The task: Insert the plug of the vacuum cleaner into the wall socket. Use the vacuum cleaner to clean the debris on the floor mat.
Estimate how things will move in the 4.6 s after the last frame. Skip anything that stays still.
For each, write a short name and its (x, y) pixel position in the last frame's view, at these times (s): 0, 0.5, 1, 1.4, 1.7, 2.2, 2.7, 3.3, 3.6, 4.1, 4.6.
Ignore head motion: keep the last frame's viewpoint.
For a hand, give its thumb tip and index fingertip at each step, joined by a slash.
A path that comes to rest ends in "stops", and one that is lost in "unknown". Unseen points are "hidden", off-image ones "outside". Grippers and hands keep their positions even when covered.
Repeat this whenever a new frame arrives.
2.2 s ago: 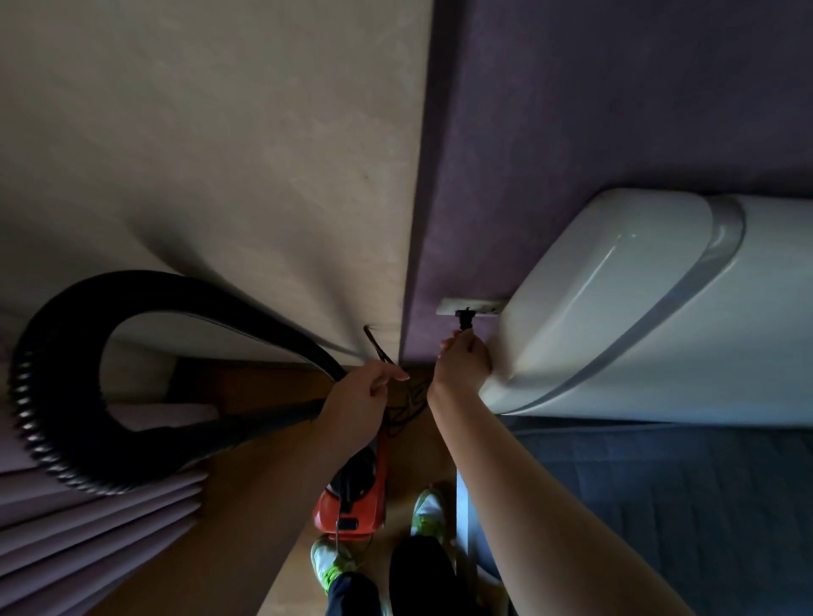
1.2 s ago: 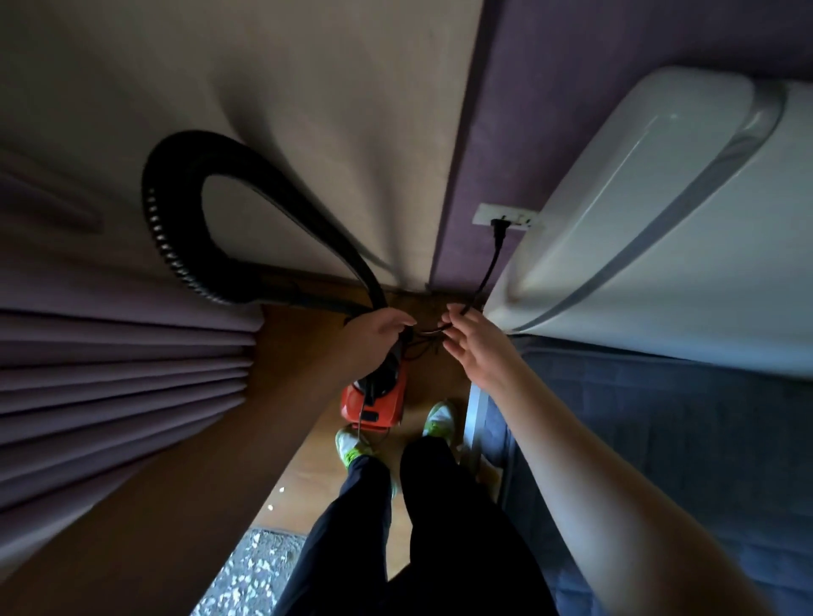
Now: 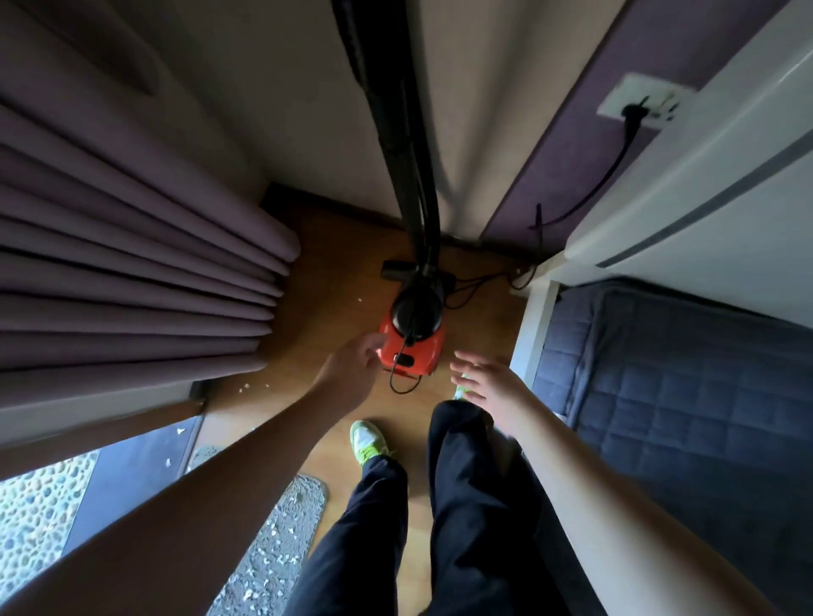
black power cord with plug: (633, 118) (633, 118) (413, 340) (419, 341) (448, 349) (476, 349) (519, 234) stops
black vacuum wand with floor nozzle: (400, 159) (400, 159) (400, 159) (400, 159) (400, 159) (400, 159) (400, 159) (400, 159) (405, 190) (398, 217) (345, 226)
left hand: (376, 355)/(386, 340) (397, 349)/(396, 333) (417, 357)/(415, 350) (424, 360)/(425, 364) (419, 383)/(425, 384) (394, 392)/(405, 388) (389, 377)/(395, 374) (398, 243)/(386, 214) (425, 203)/(416, 183) (419, 216)/(413, 201) (365, 232)/(360, 219)
right hand: (461, 365)/(452, 355) (427, 348)/(423, 332) (424, 353)/(415, 339) (411, 320)/(412, 323) (481, 300)/(470, 307) (474, 358)/(471, 353) (454, 348)/(452, 336) (441, 300)/(433, 290) (429, 326)/(429, 319) (404, 327)/(415, 319) (408, 336)/(408, 343)

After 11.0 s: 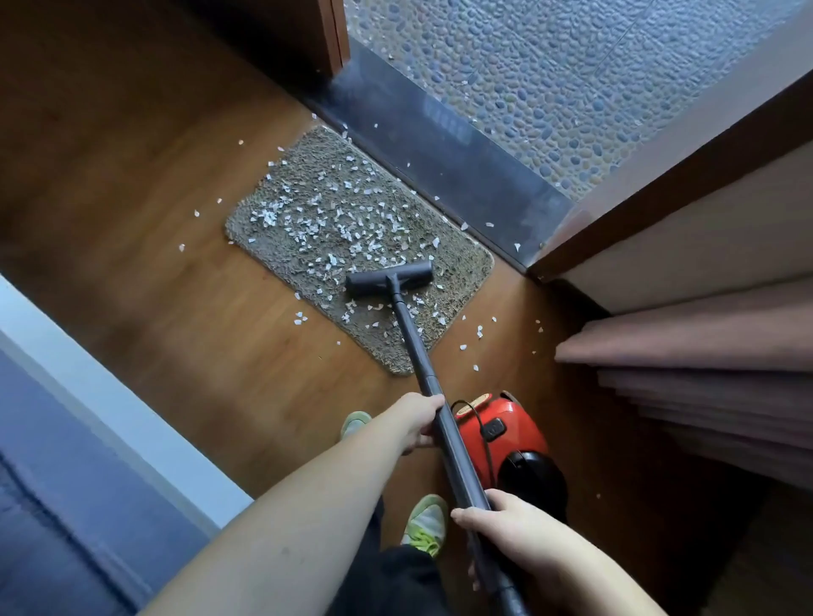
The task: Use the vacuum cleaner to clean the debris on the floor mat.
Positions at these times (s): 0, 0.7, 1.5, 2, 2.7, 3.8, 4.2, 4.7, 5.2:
black vacuum wand with floor nozzle: (434, 400) (435, 412) (387, 400) (371, 415) (379, 474) (361, 393) (338, 380) (311, 370) (307, 372)
left hand: (445, 401)/(446, 406) (454, 418)/(446, 427) (408, 394)/(408, 408) (394, 404)/(397, 414) (400, 458)/(398, 455) (380, 392)/(375, 388) (357, 380)/(356, 371) (330, 370)/(328, 361) (327, 372)/(324, 369)
right hand: (449, 520)/(461, 525) (437, 502)/(436, 502) (385, 467)/(386, 470) (372, 468)/(373, 472) (392, 590)/(396, 588) (359, 478)/(359, 472) (337, 457)/(337, 452) (314, 445)/(312, 440) (311, 446)/(311, 442)

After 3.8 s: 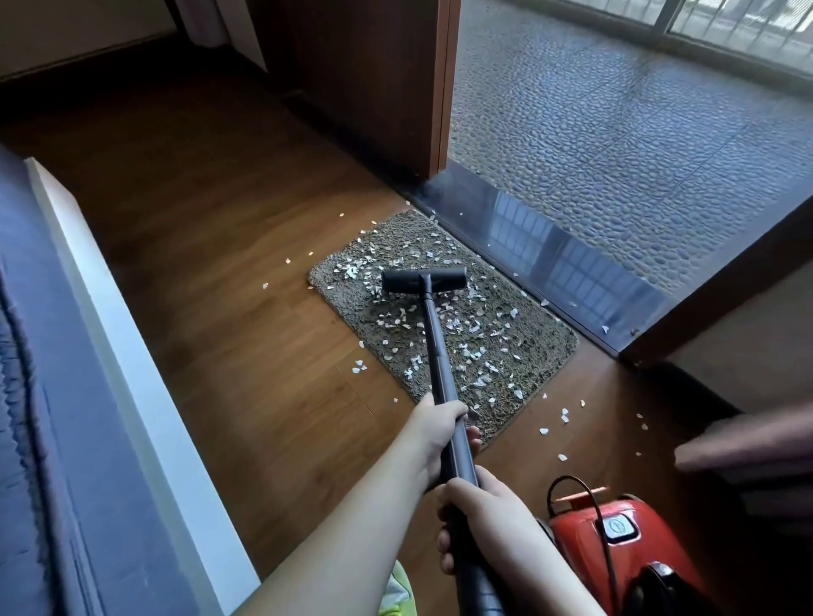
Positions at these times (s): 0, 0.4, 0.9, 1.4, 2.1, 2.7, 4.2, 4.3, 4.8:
black vacuum wand with floor nozzle: (446, 394) (420, 374) (388, 359) (385, 359) (422, 400) (413, 370) (392, 331) (400, 334) (459, 418)
left hand: (462, 413)/(457, 406) (437, 391)/(434, 383) (405, 375)/(403, 368) (401, 377)/(398, 372) (446, 414)/(431, 404) (434, 393)/(424, 378) (397, 340)/(386, 332) (405, 342)/(390, 335) (469, 425)/(465, 422)
right hand: (437, 500)/(438, 490) (409, 462)/(410, 455) (380, 442)/(379, 435) (377, 441)/(378, 434) (425, 499)/(427, 491) (407, 454)/(410, 445) (385, 377)/(387, 370) (401, 390)/(406, 384) (467, 547)/(471, 540)

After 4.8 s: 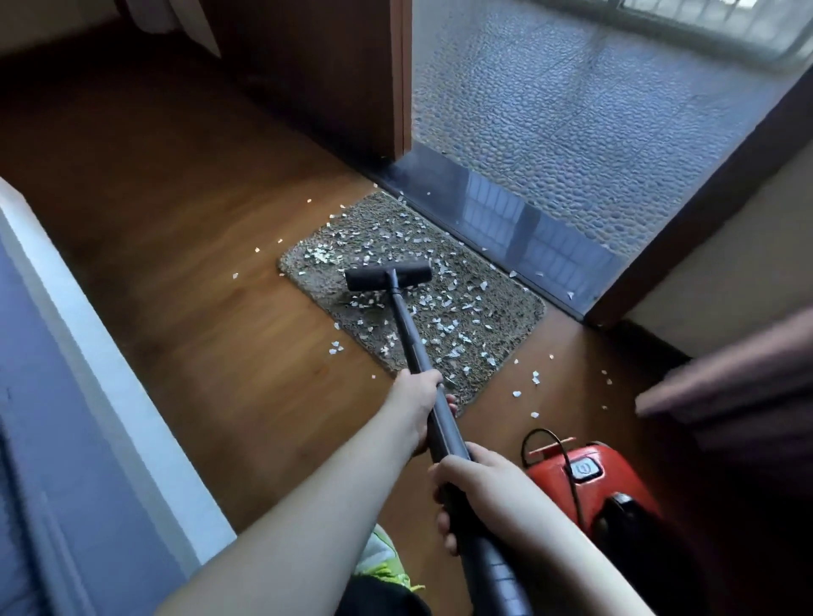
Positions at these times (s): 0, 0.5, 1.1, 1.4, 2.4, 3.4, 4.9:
black vacuum wand with floor nozzle: (423, 371) (469, 411) (462, 380) (452, 371) (439, 336) (425, 307) (416, 348)
left hand: (437, 381)/(433, 380) (500, 422)/(487, 416) (483, 400)/(473, 392) (471, 393)/(461, 384) (447, 346)/(448, 345) (434, 321)/(432, 317) (428, 353)/(429, 353)
right hand: (431, 477)/(434, 471) (503, 541)/(510, 547) (484, 490)/(488, 486) (466, 476)/(471, 475) (434, 395)/(439, 392) (420, 358)/(425, 354) (421, 414)/(422, 411)

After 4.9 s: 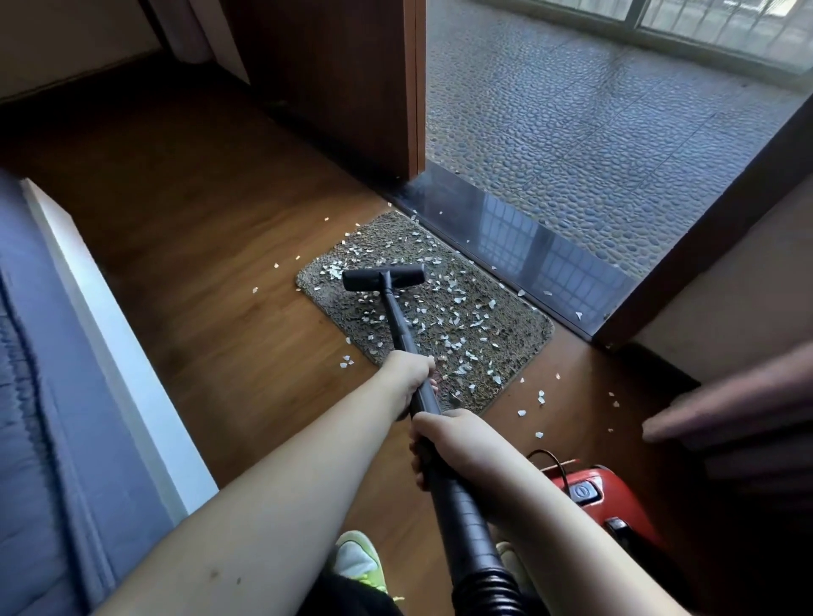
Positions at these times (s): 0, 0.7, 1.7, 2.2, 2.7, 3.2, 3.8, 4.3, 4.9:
black vacuum wand with floor nozzle: (414, 371) (398, 408) (364, 348) (359, 340) (373, 362) (381, 369) (356, 342) (349, 335) (377, 358)
left hand: (428, 374)/(429, 374) (413, 405)/(407, 401) (377, 352)/(376, 349) (371, 347)/(370, 345) (390, 367)/(387, 363) (399, 373)/(399, 371) (370, 346)/(368, 346) (366, 341)/(364, 343) (398, 367)/(395, 366)
right hand: (412, 436)/(412, 434) (401, 483)/(403, 483) (360, 397)/(360, 395) (352, 387)/(353, 383) (376, 421)/(380, 419) (385, 431)/(387, 428) (353, 391)/(354, 389) (344, 388)/(346, 385) (384, 426)/(386, 422)

